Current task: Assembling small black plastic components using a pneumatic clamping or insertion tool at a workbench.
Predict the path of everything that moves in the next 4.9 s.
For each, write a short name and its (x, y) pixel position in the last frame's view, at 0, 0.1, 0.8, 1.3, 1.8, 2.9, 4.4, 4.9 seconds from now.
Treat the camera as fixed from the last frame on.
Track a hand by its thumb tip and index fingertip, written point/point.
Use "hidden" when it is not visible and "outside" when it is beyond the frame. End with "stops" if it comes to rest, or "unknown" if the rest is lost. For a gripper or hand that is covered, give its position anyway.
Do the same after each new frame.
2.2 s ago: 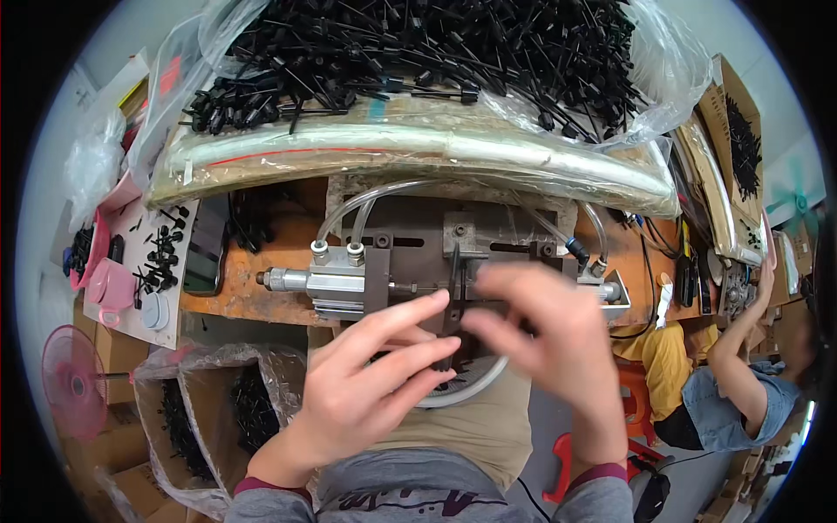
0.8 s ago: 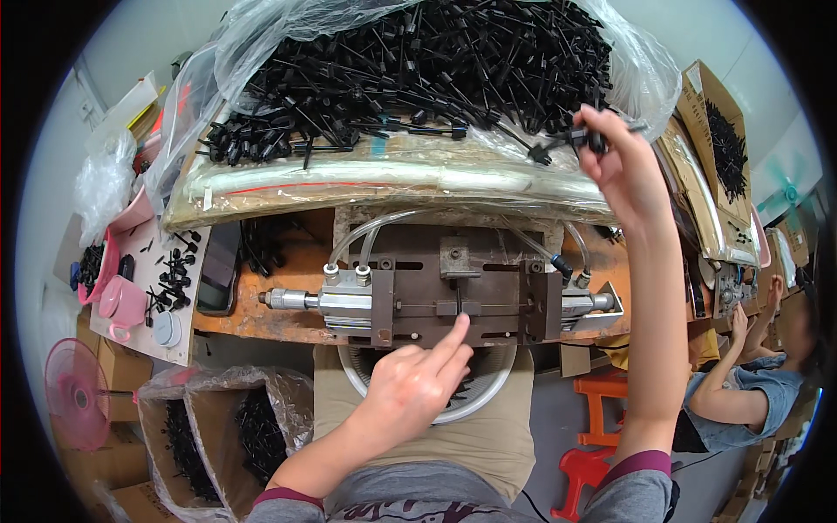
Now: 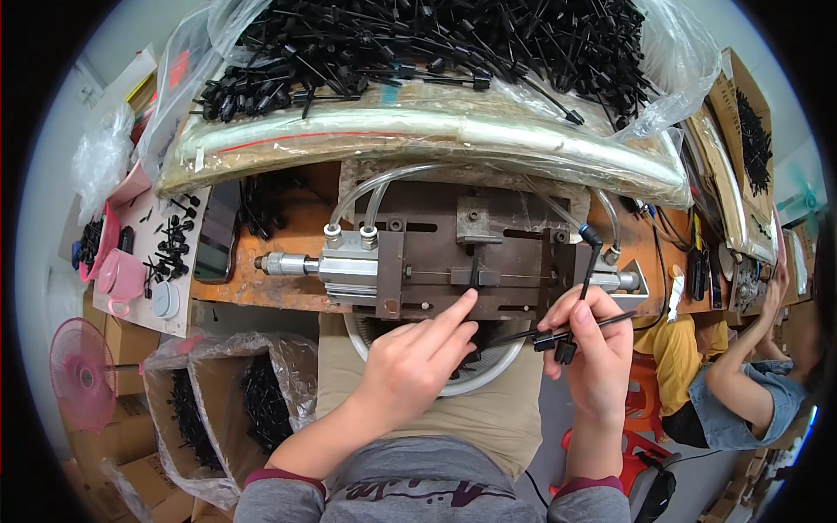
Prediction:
bunch of black plastic stems: (565, 337) (571, 338) (540, 349) (553, 346) (553, 352) (576, 356) (479, 265) hidden
left hand: (465, 351)/(466, 330) (468, 346)/(471, 326) (493, 394)/(509, 367) (467, 356)/(478, 329) (474, 343)/(477, 317) (473, 341)/(475, 321) (452, 412)/(459, 392) (459, 416)/(475, 382)
right hand: (574, 307)/(561, 320) (576, 309)/(565, 322) (499, 340)/(507, 349) (542, 342)/(545, 334) (550, 345)/(554, 338) (556, 378)/(583, 350) (481, 339)/(481, 325) (468, 62)/(472, 36)

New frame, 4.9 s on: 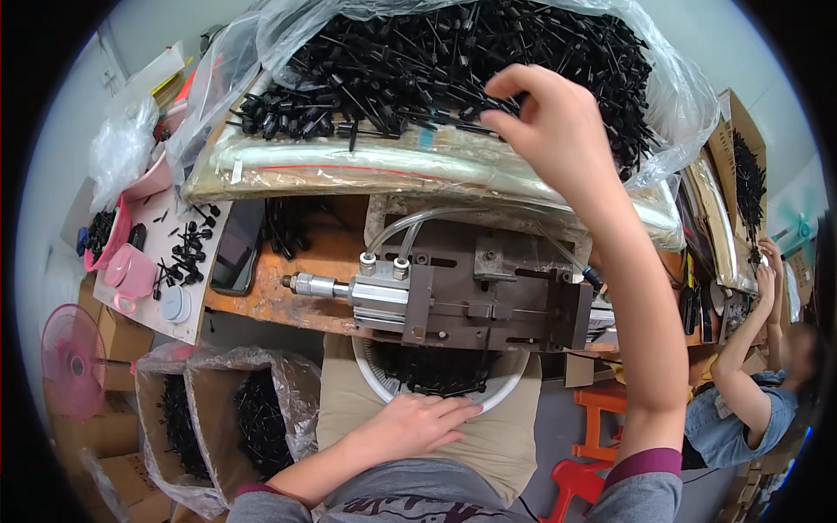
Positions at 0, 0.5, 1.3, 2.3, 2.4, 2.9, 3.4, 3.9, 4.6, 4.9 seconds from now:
bunch of black plastic stems: hidden hidden (578, 119) (534, 351) (534, 352) (585, 322) (588, 349) (514, 356) (566, 353) (554, 368)
black plastic stem with cap: hidden hidden hidden hidden hidden (486, 325) (489, 299) (483, 336) hidden hidden
left hand: (461, 439)/(478, 407) (457, 437)/(468, 416) (458, 441)/(470, 424) (491, 398)/(506, 361) (490, 403)/(505, 367) (480, 389)/(482, 366) (477, 369)/(483, 348) (504, 414)/(508, 387) (477, 369)/(480, 347) (494, 382)/(503, 350)
right hand: (495, 115)/(500, 92) (444, 111)/(473, 97) (561, 128)/(579, 128) (533, 340)/(529, 318) (534, 340)/(530, 318) (603, 309)/(604, 287) (587, 356)/(608, 333) (510, 400)/(513, 372) (583, 365)/(607, 342) (582, 359)/(592, 329)

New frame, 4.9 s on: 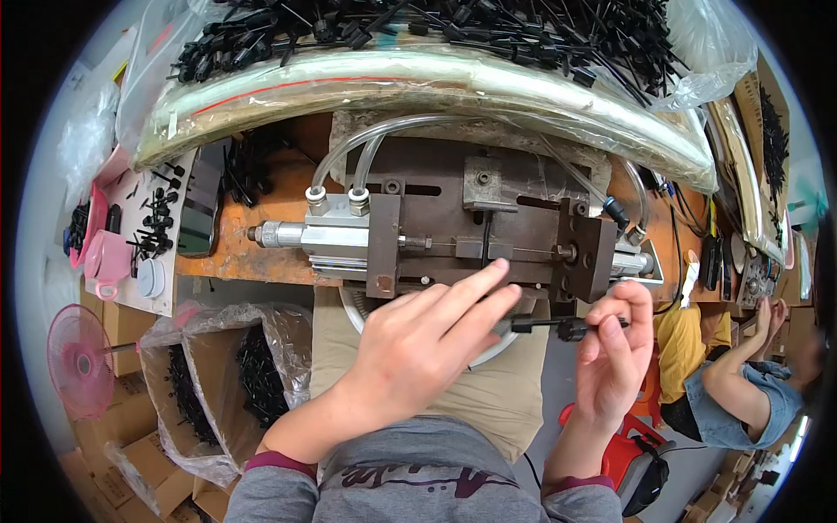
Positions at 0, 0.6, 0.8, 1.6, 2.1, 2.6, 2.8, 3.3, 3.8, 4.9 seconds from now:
bunch of black plastic stems: (569, 327) (589, 317) (591, 318) (549, 342) (496, 294) (484, 236) (485, 232) (488, 229) hidden hidden
black plastic stem with cap: hidden (487, 245) (487, 236) (479, 292) hidden hidden hidden hidden hidden hidden
black plastic stem with cap: hidden hidden hidden hidden hidden hidden hidden hidden (508, 326) (355, 358)
left hand: (494, 342)/(504, 304) (470, 332)/(478, 304) (472, 319)/(482, 293) (483, 377)/(496, 347) (466, 355)/(480, 335) (466, 322)/(473, 306) (471, 317)/(476, 303) (476, 321)/(482, 297) (467, 389)/(486, 361) (364, 407)/(352, 389)
right hand: (604, 320)/(616, 280) (613, 320)/(636, 276) (612, 323)/(636, 276) (545, 334)/(583, 274) (580, 244)/(612, 195) (568, 52)/(542, 4) (525, 33)/(522, 8) outside (547, 280)/(520, 276) (155, 15)/outside

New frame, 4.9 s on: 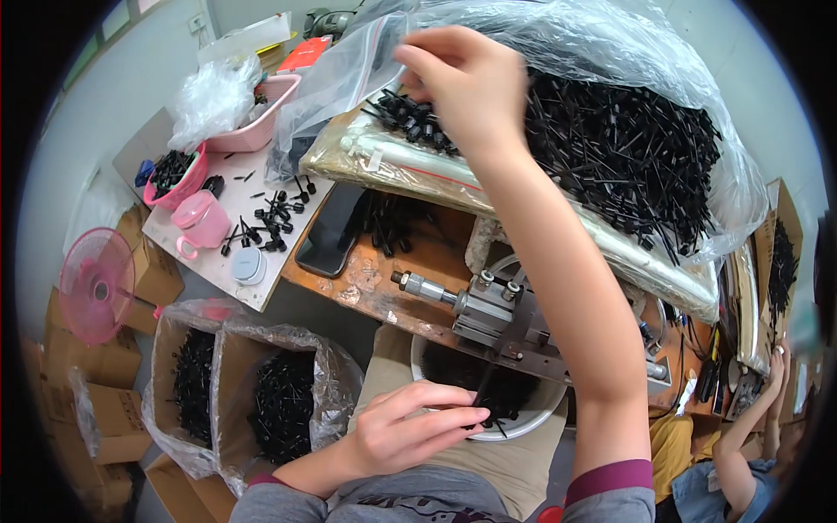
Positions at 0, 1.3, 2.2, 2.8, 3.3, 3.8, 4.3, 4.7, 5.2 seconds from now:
bunch of black plastic stems: hidden (634, 217) (697, 203) (580, 359) (629, 377) (616, 394) (641, 380) (641, 393) (572, 386)
black plastic stem with cap: hidden hidden hidden hidden (559, 335) (560, 331) (557, 358) hidden hidden
black plastic stem with cap: hidden hidden hidden hidden hidden hidden (567, 418) (553, 335) (552, 333)
left hand: (469, 427)/(483, 406) (501, 225)/(521, 176) (526, 399)/(551, 390) (566, 401)/(589, 380) (532, 397)/(546, 375) (533, 393)/(542, 374) (547, 442)/(566, 417) (532, 392)/(546, 373) (533, 390)/(545, 373)
right hand: (403, 62)/(410, 47) (638, 233)/(637, 201) (695, 187)/(685, 189) (588, 369)/(573, 348) (639, 384)/(636, 367) (629, 385)/(632, 369) (629, 381)/(625, 369) (672, 413)/(640, 369) (553, 418)/(569, 403)

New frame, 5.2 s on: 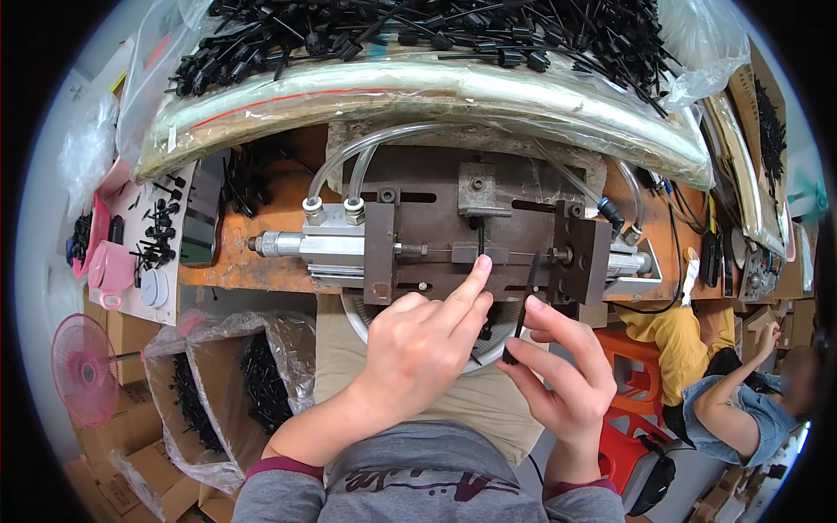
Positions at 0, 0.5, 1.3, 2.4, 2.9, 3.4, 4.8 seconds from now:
bunch of black plastic stems: (522, 314) (483, 246) hidden hidden hidden hidden hidden
bunch of black plastic stems: hidden hidden hidden (528, 0) outside outside (637, 294)
left hand: (473, 324)/(481, 300) (461, 414)/(462, 378) (464, 450)/(461, 399) (468, 443)/(462, 407) (470, 443)/(477, 398) (474, 444)/(485, 398) (471, 337)/(479, 309)
right hand: (505, 361)/(519, 342) (490, 332)/(489, 308) (490, 34)/outside (506, 28)/outside outside outside (603, 290)/(629, 272)

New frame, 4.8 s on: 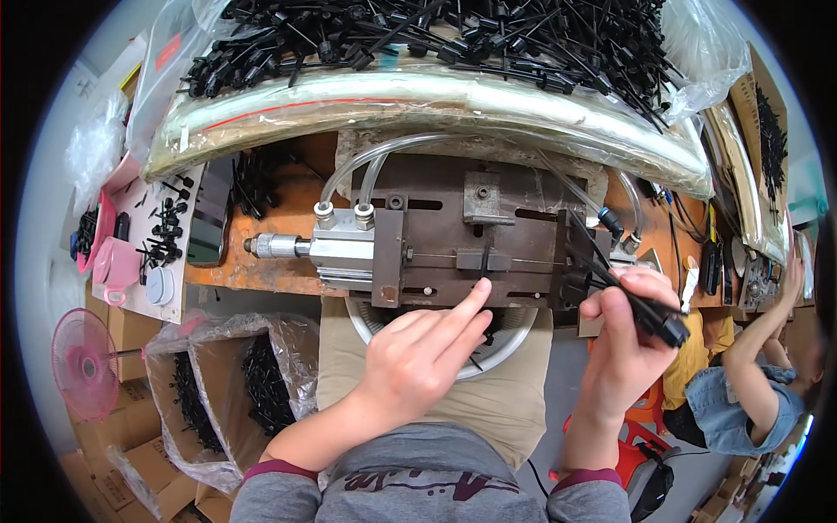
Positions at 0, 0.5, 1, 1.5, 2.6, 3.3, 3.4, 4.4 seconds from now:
bunch of black plastic stems: (634, 298) (586, 346) (553, 347) (571, 331) (585, 336) (578, 329) (582, 328) (578, 352)
black plastic stem with cap: (485, 265) (486, 249) (484, 273) hidden hidden hidden hidden hidden
black plastic stem with cap: hidden hidden hidden hidden (492, 316) (447, 446) (449, 435) hidden
black plastic stem with cap: hidden hidden hidden hidden hidden (499, 315) (488, 305) (484, 264)
left hand: (473, 341)/(482, 313) (478, 328)/(485, 305) (499, 400)/(521, 370) (469, 363)/(491, 337) (481, 382)/(490, 347) (472, 389)/(498, 363) (472, 377)/(494, 350) (497, 354)/(500, 319)
right hand: (601, 294)/(627, 277) (553, 328)/(573, 320) (527, 338)/(531, 338) (545, 336)/(555, 314) (584, 327)/(587, 314) (558, 322)/(551, 306) (564, 324)/(561, 306) (557, 338)/(567, 312)

